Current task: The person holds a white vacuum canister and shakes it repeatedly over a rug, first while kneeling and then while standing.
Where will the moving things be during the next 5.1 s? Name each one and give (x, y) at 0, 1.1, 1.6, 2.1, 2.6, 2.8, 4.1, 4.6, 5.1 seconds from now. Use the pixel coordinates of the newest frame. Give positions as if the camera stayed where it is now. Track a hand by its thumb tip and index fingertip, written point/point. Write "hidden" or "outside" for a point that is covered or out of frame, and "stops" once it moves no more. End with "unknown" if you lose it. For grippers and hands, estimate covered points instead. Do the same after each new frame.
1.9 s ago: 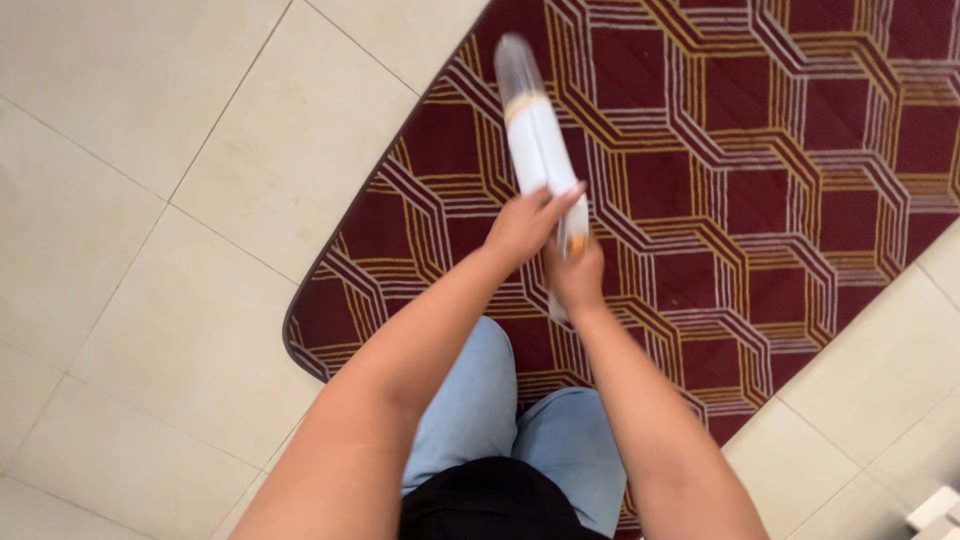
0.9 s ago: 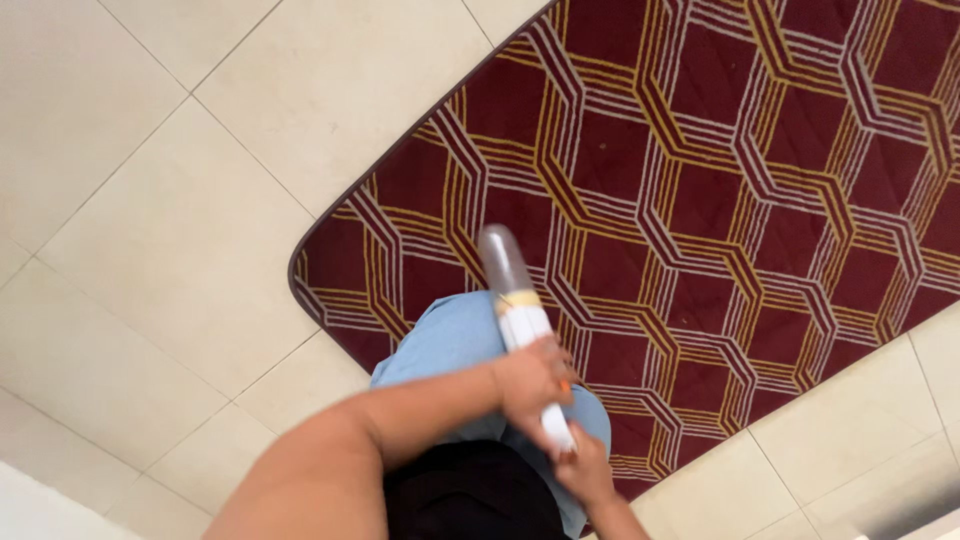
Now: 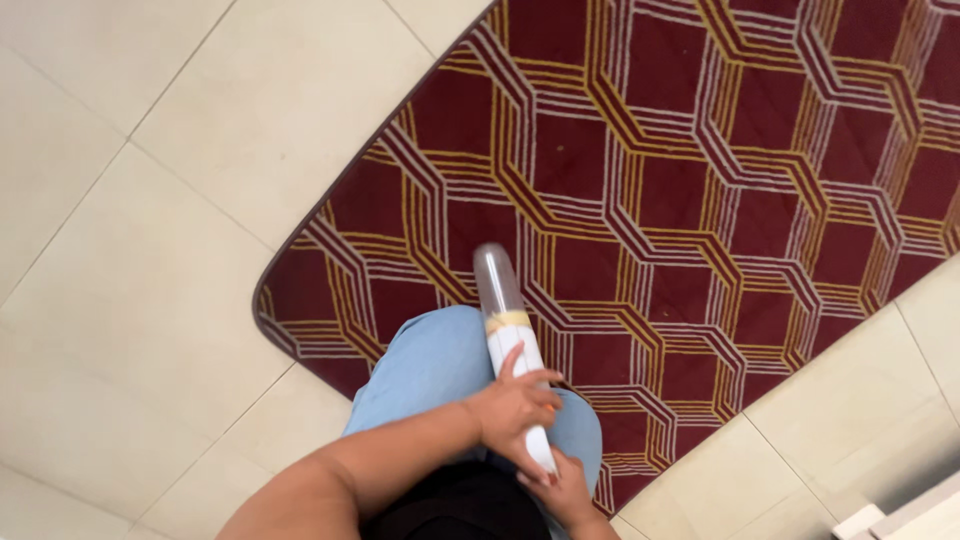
white handheld vacuum with clear nozzle: (516, 355) (595, 231) (609, 360) (697, 217) (624, 436) (692, 333) (685, 429) (780, 372) (639, 491)
left hand: (536, 485)/(538, 432) (571, 349)/(590, 306) (625, 476)/(633, 429) (678, 315)/(693, 273) (628, 539)/(640, 496) (658, 426)/(684, 394) (646, 500)/(654, 499) (732, 418)/(745, 411) outside
right hand: (521, 474)/(531, 459) (584, 342)/(557, 343) (611, 466)/(584, 478) (672, 304)/(650, 299) (601, 532)/(597, 505) (665, 423)/(645, 412) (661, 514)/(624, 522) (747, 428)/(701, 442) outside

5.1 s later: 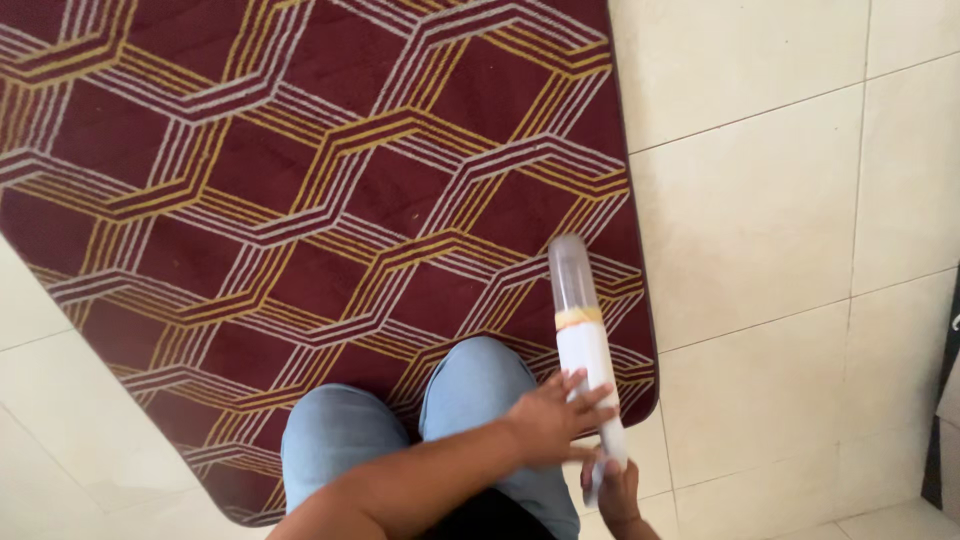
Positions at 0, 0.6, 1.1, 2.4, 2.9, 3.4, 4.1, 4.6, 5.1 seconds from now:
white handheld vacuum with clear nozzle: (585, 354) (595, 179) (615, 322) (480, 355) (229, 292) (344, 373) (305, 416) (258, 405) (399, 446)
left hand: (597, 450)/(612, 402) (619, 282)/(631, 247) (622, 424)/(634, 383) (540, 446)/(531, 388) (308, 344)/(290, 319) (372, 418)/(359, 403) (314, 475)/(299, 448) (329, 429)/(310, 382) (460, 449)/(463, 399)
right hand: (617, 460)/(588, 457) (605, 275)/(585, 294) (620, 408)/(600, 414) (549, 434)/(548, 427) (334, 338)/(364, 351) (434, 418)/(467, 414) (389, 455)/(416, 459) (299, 441)/(345, 447) (424, 526)/(424, 487)

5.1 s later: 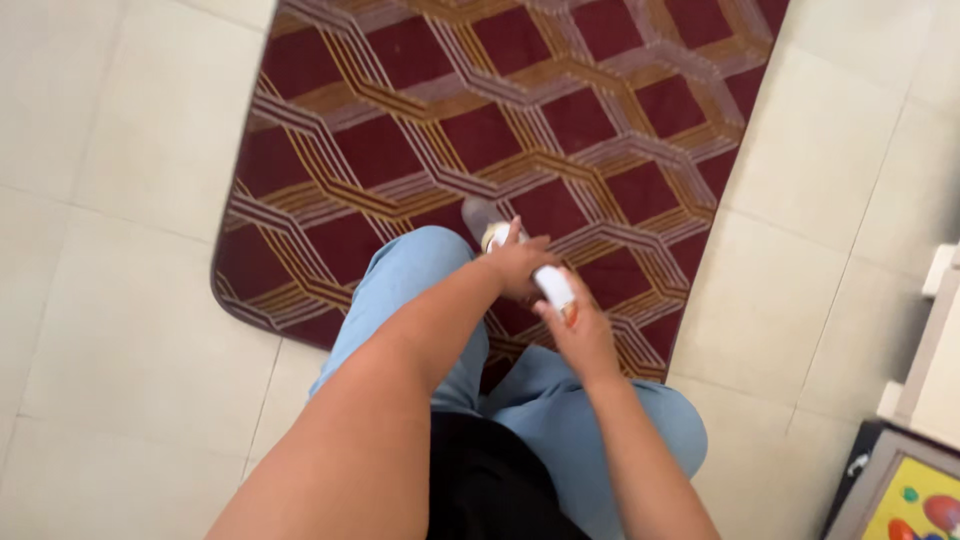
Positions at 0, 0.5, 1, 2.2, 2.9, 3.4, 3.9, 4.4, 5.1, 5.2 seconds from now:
white handheld vacuum with clear nozzle: (519, 255) (527, 268) (482, 194) (468, 347) (484, 365) (292, 309) (381, 351) (367, 319) (334, 193) (397, 274)
left hand: (538, 306)/(565, 267) (555, 336)/(584, 289) (415, 279)/(454, 237) (473, 393)/(482, 398) (538, 395)/(549, 403) (336, 339)/(357, 334) (418, 372)/(428, 369) (395, 359)/(406, 352) (368, 232)/(376, 238) (418, 319)/(423, 322)
right hand: (539, 305)/(566, 267) (568, 336)/(582, 318) (534, 258)/(551, 242) (507, 419)/(520, 405) (547, 429)/(545, 405) (365, 363)/(353, 331) (433, 406)/(439, 380) (407, 392)/(415, 362) (372, 272)/(376, 264) (419, 364)/(423, 358)

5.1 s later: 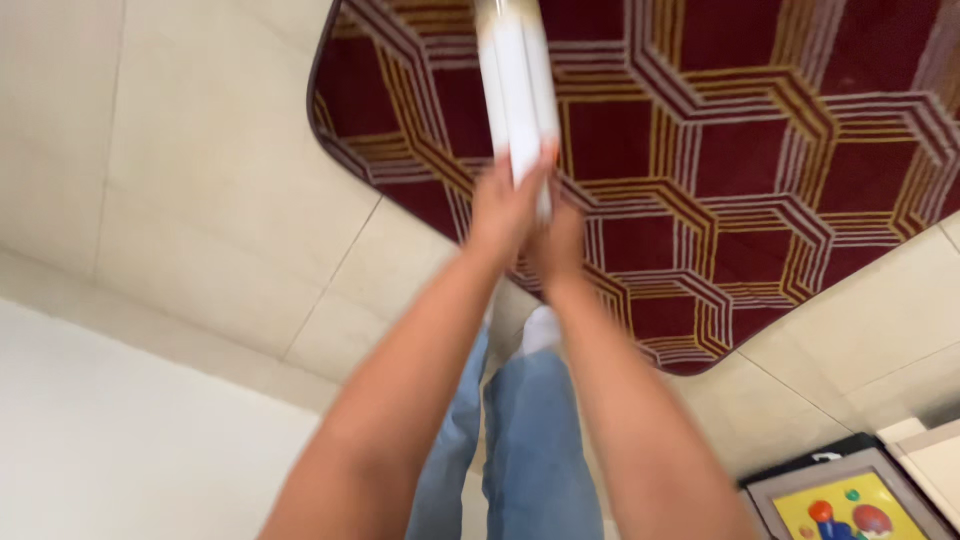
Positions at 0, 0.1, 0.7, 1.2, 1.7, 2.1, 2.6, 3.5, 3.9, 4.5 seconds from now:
white handheld vacuum with clear nozzle: (514, 63) (542, 188) (658, 128) (564, 333) (648, 281) (624, 304) (624, 323) (647, 358) (614, 373) (633, 369)
left hand: (547, 155)/(545, 151) (557, 271)/(554, 263) (664, 211)/(652, 212) (573, 408)/(565, 395) (654, 357)/(625, 337) (630, 384)/(614, 364) (607, 376)/(575, 362) (620, 411)/(621, 377) (603, 427)/(602, 390) (609, 430)/(605, 401)
right hand: (524, 193)/(527, 175) (528, 295)/(531, 284) (608, 228)/(595, 228) (532, 407)/(528, 391) (572, 344)/(597, 334) (548, 361)/(556, 351) (556, 372)/(544, 345) (654, 353)/(658, 353) (613, 365)/(619, 374) (619, 367)/(653, 355)

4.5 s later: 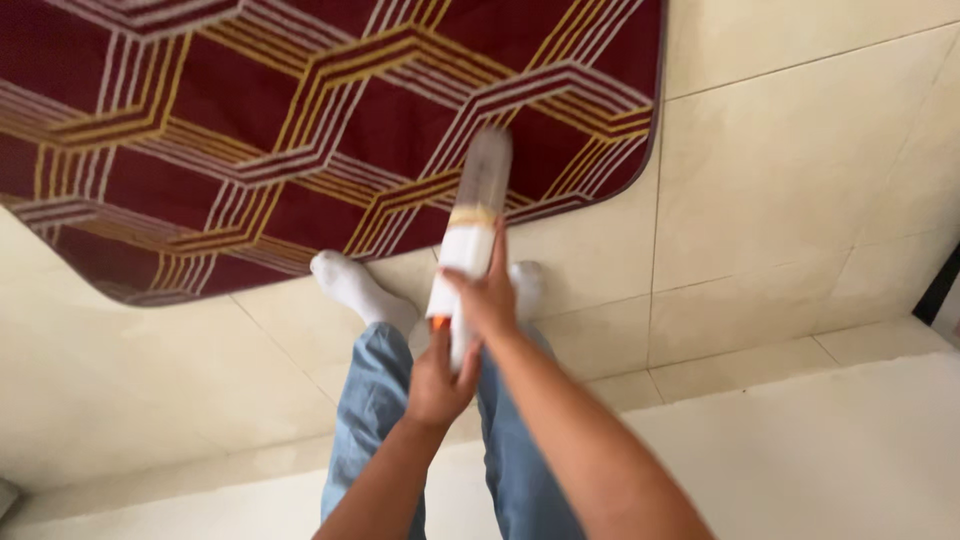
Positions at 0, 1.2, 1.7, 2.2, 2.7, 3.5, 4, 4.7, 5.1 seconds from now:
white handheld vacuum with clear nozzle: (465, 258) (519, 39) (592, 173) outside (593, 149) (585, 123) outside outside (350, 146)
left hand: (474, 344)/(451, 317) (579, 133)/(569, 137) (633, 257)/(609, 245) outside (626, 224)/(627, 203) (642, 185)/(646, 180) outside outside (396, 202)/(411, 192)
right hand: (443, 271)/(506, 214) (563, 163)/(547, 178) (626, 275)/(614, 271) (637, 54)/(623, 51) (621, 257)/(615, 254) (642, 226)/(640, 215) outside outside (416, 235)/(446, 231)

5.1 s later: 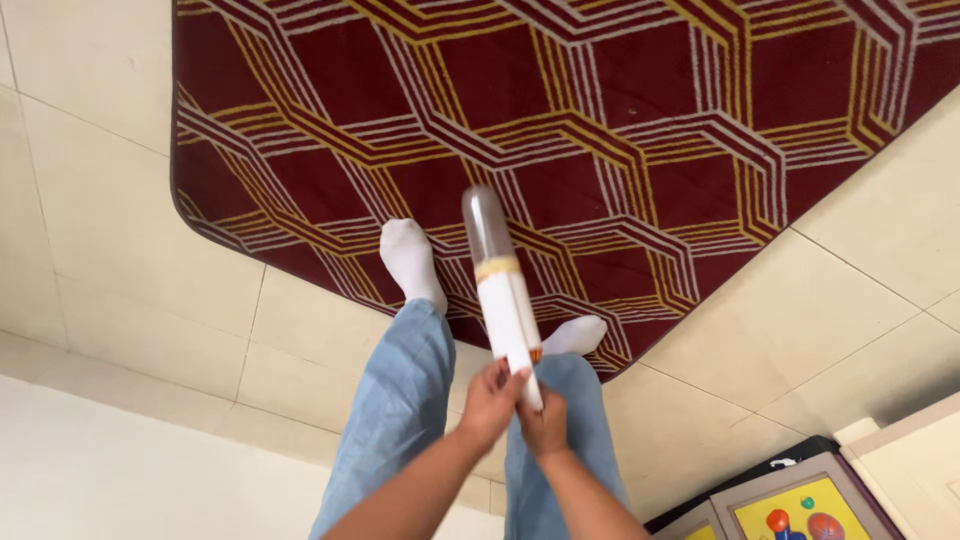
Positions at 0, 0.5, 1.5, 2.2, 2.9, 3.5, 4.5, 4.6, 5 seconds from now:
white handheld vacuum with clear nozzle: (506, 301) (459, 20) (360, 129) outside outside (578, 69) outside outside (576, 185)
left hand: (525, 371)/(528, 364) (473, 54)/(480, 71) (358, 201)/(372, 187) (352, 21)/(368, 28) outside (597, 180)/(586, 143) outside outside (566, 267)/(571, 242)
right hand: (516, 391)/(520, 386) (473, 94)/(473, 125) (388, 242)/(390, 243) (363, 73)/(369, 97) outside (581, 194)/(578, 197) outside outside/(638, 16) (521, 275)/(514, 270)

